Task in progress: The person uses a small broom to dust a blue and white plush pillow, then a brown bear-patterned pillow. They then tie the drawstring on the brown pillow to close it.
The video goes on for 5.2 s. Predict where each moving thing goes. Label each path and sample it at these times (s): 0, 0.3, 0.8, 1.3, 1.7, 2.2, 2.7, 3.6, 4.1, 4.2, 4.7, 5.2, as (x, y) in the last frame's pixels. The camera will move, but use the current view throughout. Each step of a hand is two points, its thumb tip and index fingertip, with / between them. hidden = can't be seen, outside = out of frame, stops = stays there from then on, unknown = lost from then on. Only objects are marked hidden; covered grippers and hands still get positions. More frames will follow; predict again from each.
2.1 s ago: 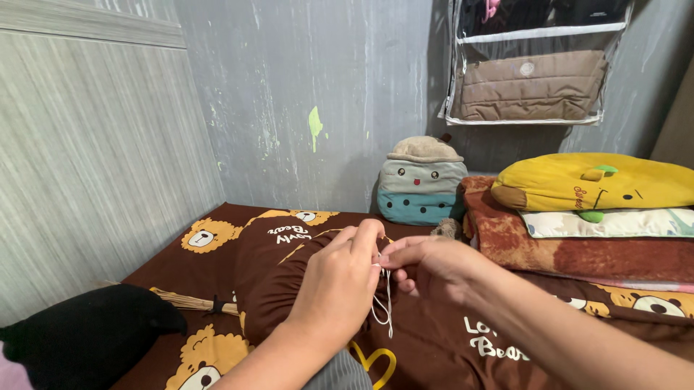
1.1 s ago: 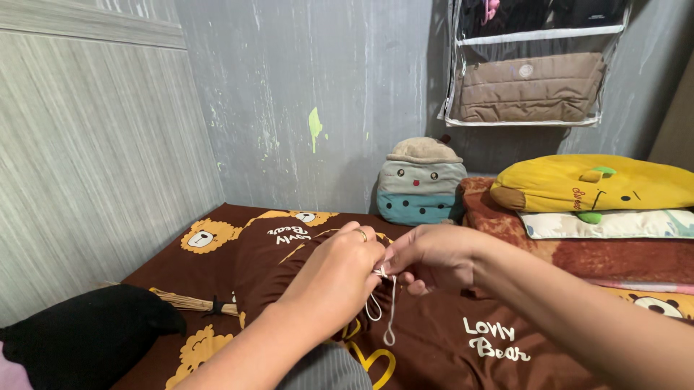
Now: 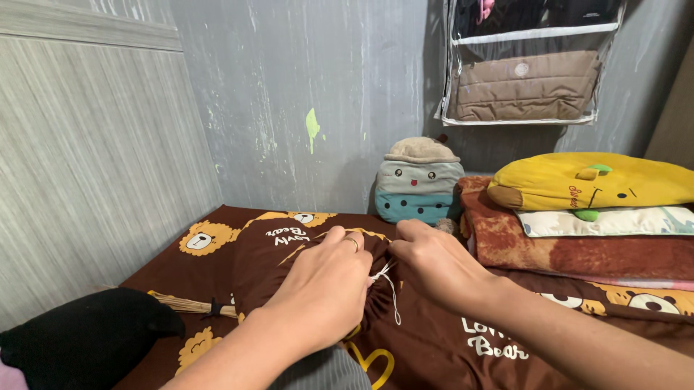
brown bear-patterned bolster pillow: (288, 271) (293, 269) (324, 278) (335, 265) (352, 225) (378, 257) stops
small straw hand broom: (190, 305) (190, 305) (190, 305) (190, 305) (190, 305) (190, 305) (188, 307) (214, 257) (389, 227) (419, 239) (318, 299) (402, 278)
left hand: (364, 280)/(357, 281) (363, 292)/(366, 289) (359, 271)/(339, 243) (380, 251)/(340, 227) (449, 241)/(402, 194) (307, 266)/(296, 239) (236, 329)/(244, 307) (273, 274)/(264, 258) (391, 277)/(403, 253) (393, 294)/(418, 258) (306, 285)/(295, 264) (265, 279)/(249, 263)
right hand: (402, 265)/(405, 260) (408, 264)/(399, 257) (411, 237)/(414, 249) (396, 212)/(384, 246) (434, 133)/(431, 138) (398, 203)/(398, 194) (371, 257)/(378, 237) (359, 259)/(365, 265) (403, 251)/(395, 259) (421, 265)/(413, 271) (356, 352)/(355, 347) (405, 328)/(419, 327)

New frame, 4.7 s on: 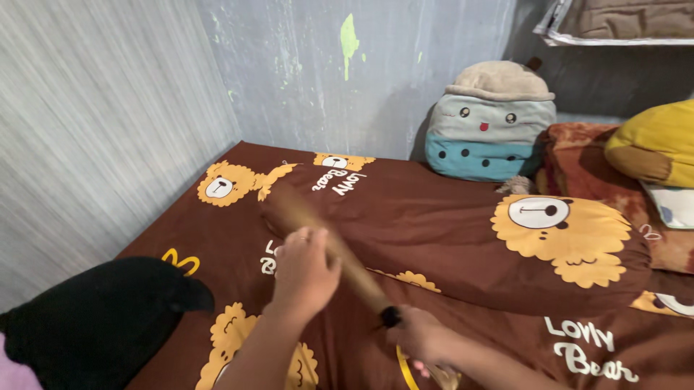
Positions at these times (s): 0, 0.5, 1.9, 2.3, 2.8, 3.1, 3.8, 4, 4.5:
small straw hand broom: (352, 273) (457, 246) (398, 226) (375, 212) (350, 222) (455, 197) (426, 215) (570, 216) (358, 250)
left hand: (337, 258)/(323, 229) (285, 247)/(263, 224) (264, 259)/(235, 239) (283, 249)/(258, 226) (330, 233)/(308, 203) (336, 239)/(315, 208) (349, 253)/(328, 221) (350, 253)/(330, 219) (356, 257)/(335, 226)
right hand: (397, 336)/(394, 327) (449, 298)/(466, 298) (407, 283)/(416, 250) (409, 269)/(406, 232) (387, 274)/(383, 245) (471, 265)/(484, 229) (466, 284)/(467, 250) (539, 286)/(566, 267) (427, 307)/(413, 268)

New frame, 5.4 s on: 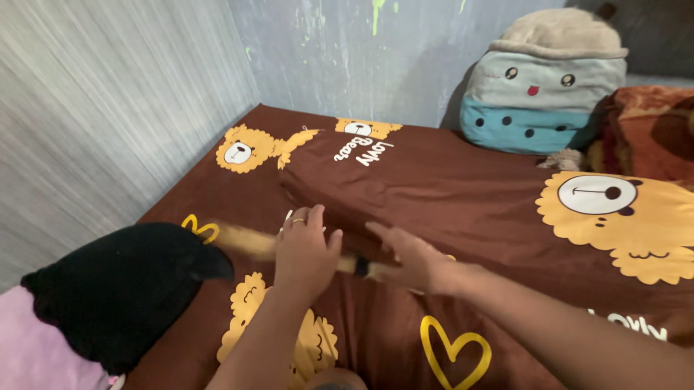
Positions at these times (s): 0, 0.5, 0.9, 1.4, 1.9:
brown bear-patterned bolster pillow: (483, 211) (455, 193) (444, 180) (413, 120) (298, 21)
small straw hand broom: (314, 256) (281, 277) (281, 277) (281, 277) hidden
left hand: (337, 234)/(318, 208) (366, 216)/(357, 228) (379, 184)/(384, 192) (370, 124)/(367, 129) (268, 29)/(263, 48)
right hand: (376, 274)/(370, 223) (521, 259)/(523, 208) (535, 267)/(510, 220) (519, 198)/(514, 177) (455, 58)/(441, 30)

